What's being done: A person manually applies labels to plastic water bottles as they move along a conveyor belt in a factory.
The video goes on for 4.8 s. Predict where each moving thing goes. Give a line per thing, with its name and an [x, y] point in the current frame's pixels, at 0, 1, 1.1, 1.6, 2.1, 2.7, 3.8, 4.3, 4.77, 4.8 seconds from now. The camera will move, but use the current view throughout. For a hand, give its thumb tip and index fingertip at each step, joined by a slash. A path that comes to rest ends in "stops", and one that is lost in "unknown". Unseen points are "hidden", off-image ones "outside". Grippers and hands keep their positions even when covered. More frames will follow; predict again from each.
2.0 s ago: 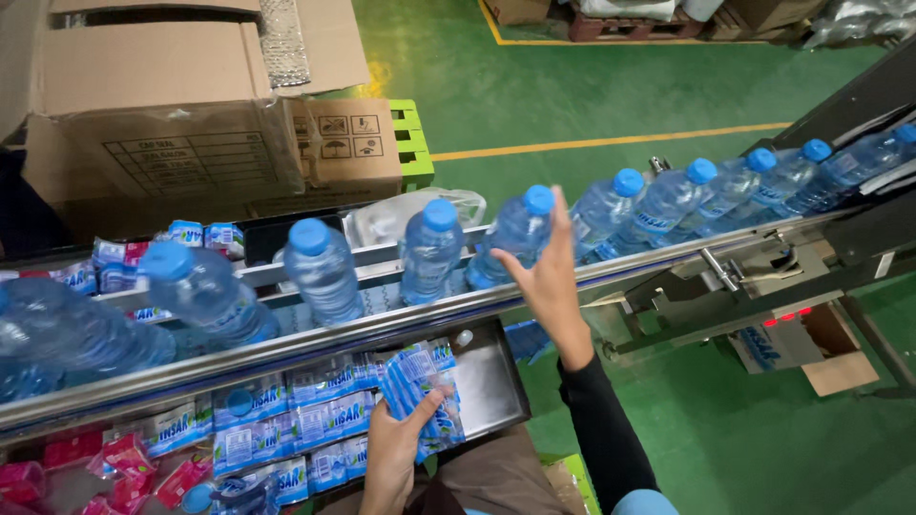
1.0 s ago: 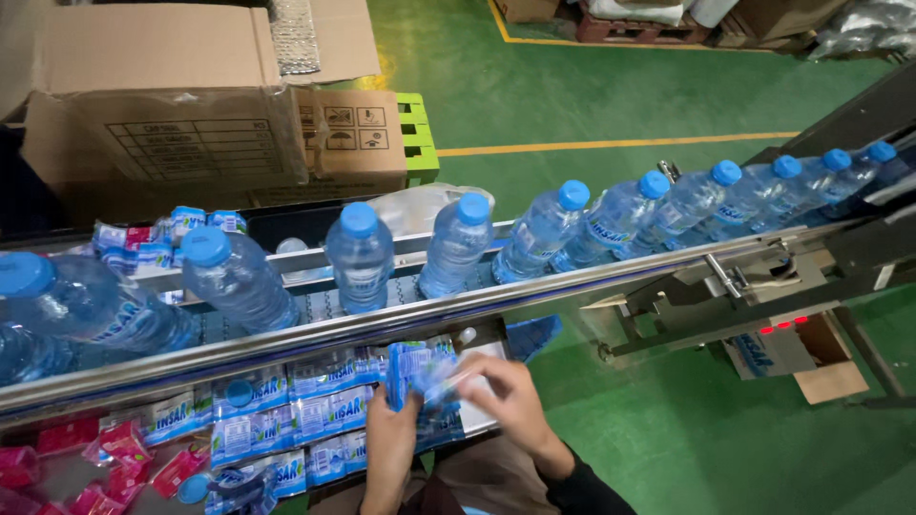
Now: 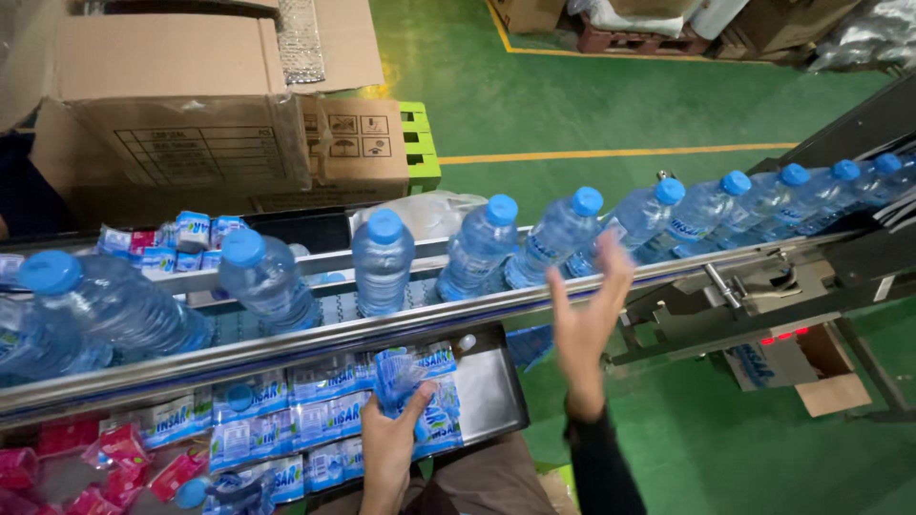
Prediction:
bunch of blue bottle labels: [415, 393] [433, 388] [437, 390] [441, 392] [445, 384] [444, 380] [433, 375] [447, 399] [439, 390] [438, 390]
blue label sleeve: hidden [473, 376] [487, 335] [598, 183] [606, 227] [748, 216] [748, 216] [748, 216] hidden hidden
blue label sleeve: hidden hidden hidden hidden hidden [487, 331] [620, 237] stops
blue label sleeve: hidden hidden hidden hidden hidden hidden hidden [509, 324] [552, 220] [552, 230]
left hand: [432, 388]/[413, 384] [449, 403]/[447, 391] [449, 397]/[461, 394] [449, 398]/[460, 382] [455, 387]/[457, 378] [435, 367]/[436, 364] [455, 370]/[462, 358] [455, 371]/[476, 368] [452, 377]/[457, 363] [451, 376]/[457, 365]
right hand: [553, 277]/[607, 245] [491, 355]/[487, 366] [513, 334]/[508, 345] [591, 210]/[590, 195] [583, 240]/[661, 199] [495, 346]/[485, 341] [545, 303]/[568, 273] [535, 321]/[532, 328] [545, 232]/[590, 195] [543, 237]/[601, 195]

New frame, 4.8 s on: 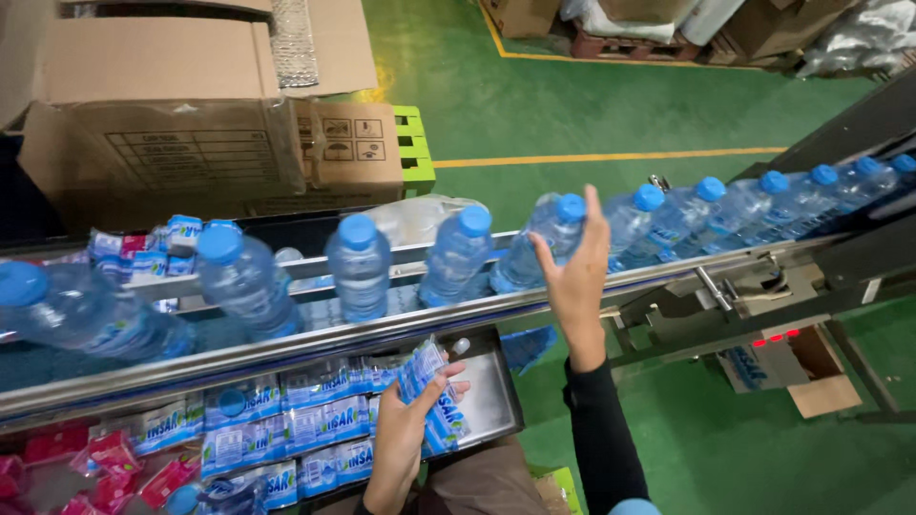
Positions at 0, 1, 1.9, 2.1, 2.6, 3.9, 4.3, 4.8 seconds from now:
bunch of blue bottle labels: [431, 393] [432, 404] [408, 398] [401, 395] [415, 412] [425, 413] [414, 414] [426, 407]
blue label sleeve: [544, 233] [694, 233] [694, 233] [694, 233] hidden hidden hidden hidden
blue label sleeve: hidden [516, 309] [564, 252] [564, 252] [564, 252] [564, 252] hidden hidden
left hand: [444, 379]/[450, 369] [451, 381]/[478, 403] [379, 379]/[406, 361] [382, 382]/[403, 362] [383, 386]/[413, 373] [442, 407]/[428, 382] [435, 423]/[433, 415] [442, 428]/[436, 415]
right hand: [535, 241]/[592, 199] [540, 310]/[529, 294] [506, 331]/[512, 316] [403, 435]/[406, 408] [463, 453]/[457, 455] [463, 410]/[446, 396] [428, 428]/[427, 404] [438, 431]/[442, 425]

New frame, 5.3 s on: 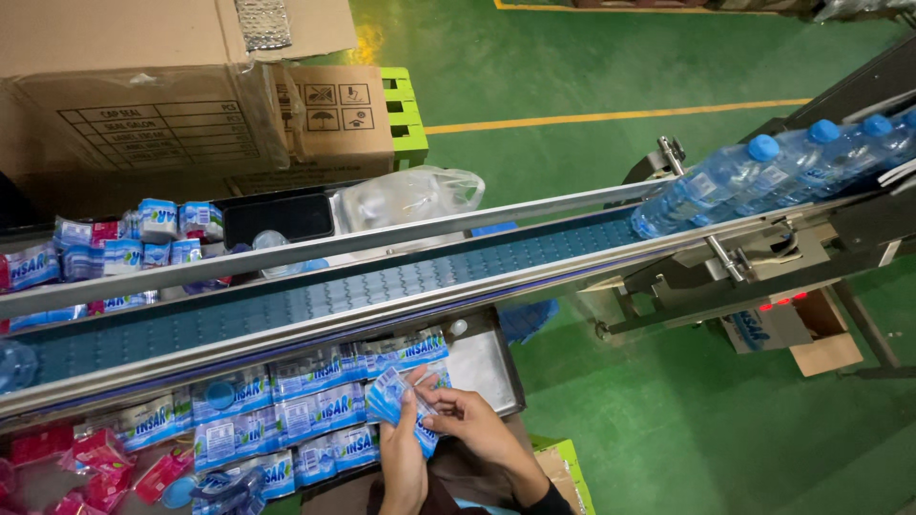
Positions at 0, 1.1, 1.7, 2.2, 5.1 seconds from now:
bunch of blue bottle labels: [402, 405] [394, 364] [394, 356] [397, 358] hidden
small yellow lighter: hidden [453, 355] [452, 356] hidden [483, 363]
left hand: [408, 396]/[425, 378] [403, 361]/[423, 360] [411, 363]/[420, 347] [429, 365]/[427, 354] unknown
right hand: [424, 431]/[412, 412] [465, 348]/[475, 338] [462, 353]/[470, 334] [429, 363]/[432, 343] [562, 191]/[574, 161]

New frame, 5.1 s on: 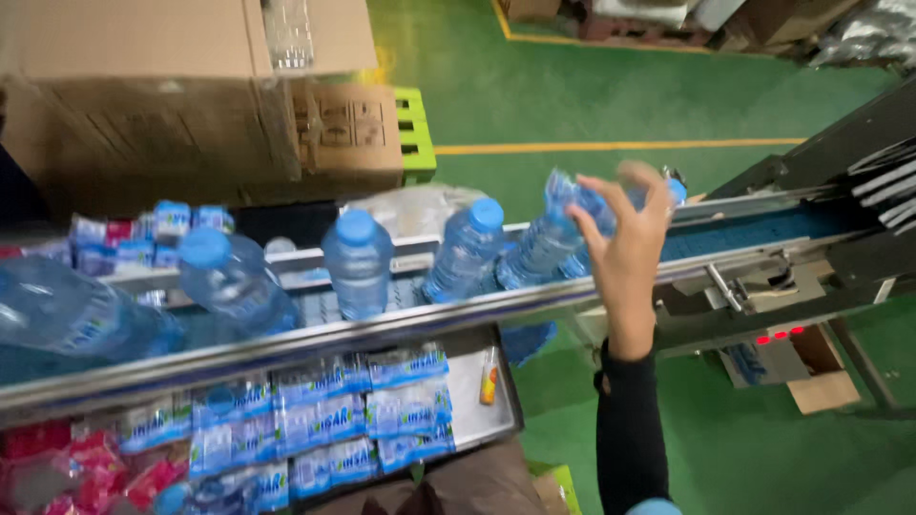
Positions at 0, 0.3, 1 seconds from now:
bunch of blue bottle labels: hidden [427, 463] [431, 392]
blue label sleeve: [570, 200] [581, 232] [561, 244]
right hand: [571, 216]/[585, 188] [565, 243]/[638, 191] [470, 401]/[466, 376]

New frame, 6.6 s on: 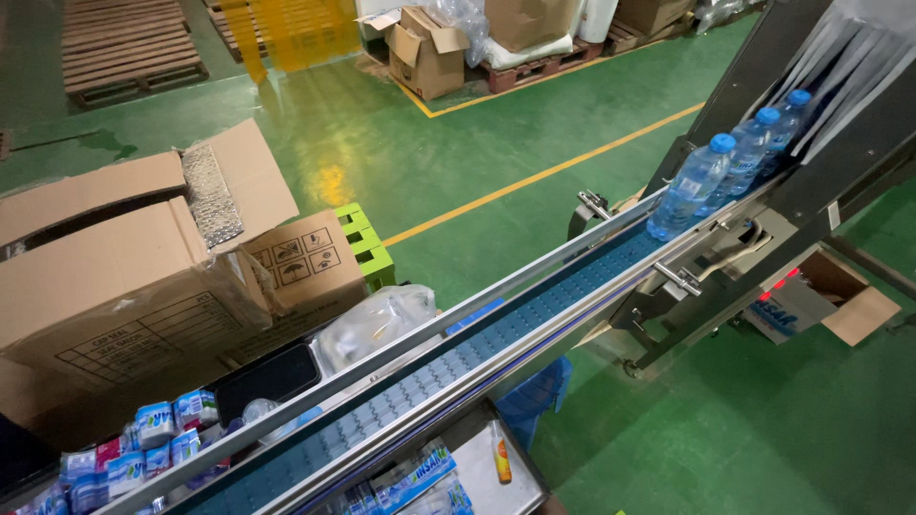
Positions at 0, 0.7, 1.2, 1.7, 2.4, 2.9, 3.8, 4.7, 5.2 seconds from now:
bunch of blue bottle labels: hidden hidden hidden [434, 512] [437, 486] [422, 488] [387, 484] [378, 496] [363, 493]
blue label sleeve: hidden hidden hidden hidden hidden [425, 499] [299, 380] [365, 393] [365, 393]
blue label sleeve: hidden hidden hidden hidden hidden hidden hidden [384, 457] [323, 356]
right hand: [567, 380]/[569, 366] [563, 379]/[572, 368] [564, 375]/[570, 360] [439, 506]/[441, 449] [464, 501]/[456, 449] [473, 487]/[464, 498] [355, 364]/[351, 331] [409, 452]/[412, 451] [350, 372]/[336, 358]

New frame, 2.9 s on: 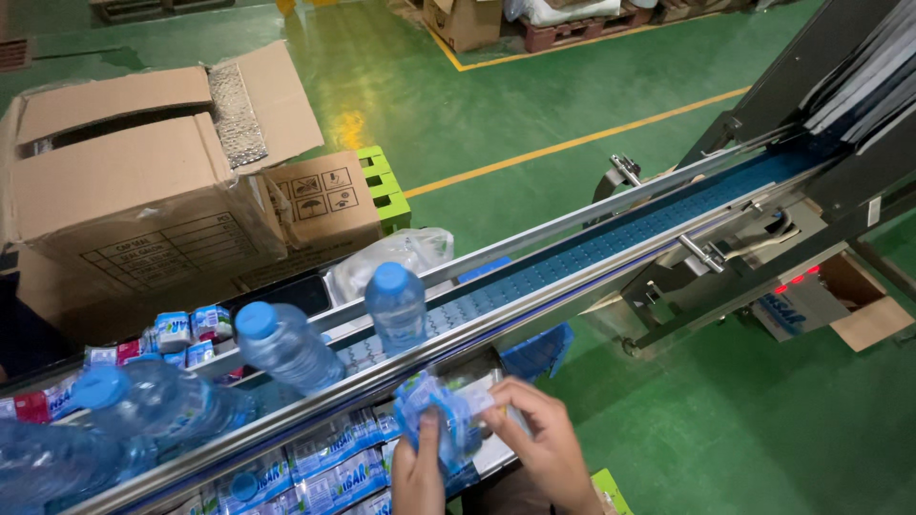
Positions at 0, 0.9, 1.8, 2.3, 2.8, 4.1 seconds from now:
bunch of blue bottle labels: [432, 419] [396, 414] [389, 422] [375, 418] [390, 416] [380, 427]
blue label sleeve: [474, 399] [355, 277] [430, 288] stops
blue label sleeve: hidden hidden [401, 385] [358, 276] [420, 296] [522, 256]
left hand: [430, 416]/[461, 432] [419, 425]/[429, 409] [381, 408]/[367, 460] [387, 409]/[416, 404] [412, 421]/[417, 397] [393, 429]/[411, 402]
right hand: [485, 422]/[474, 431] [380, 294]/[381, 260] [423, 385]/[427, 385] [378, 298]/[365, 284] [416, 312]/[455, 242] [381, 287]/[386, 280]

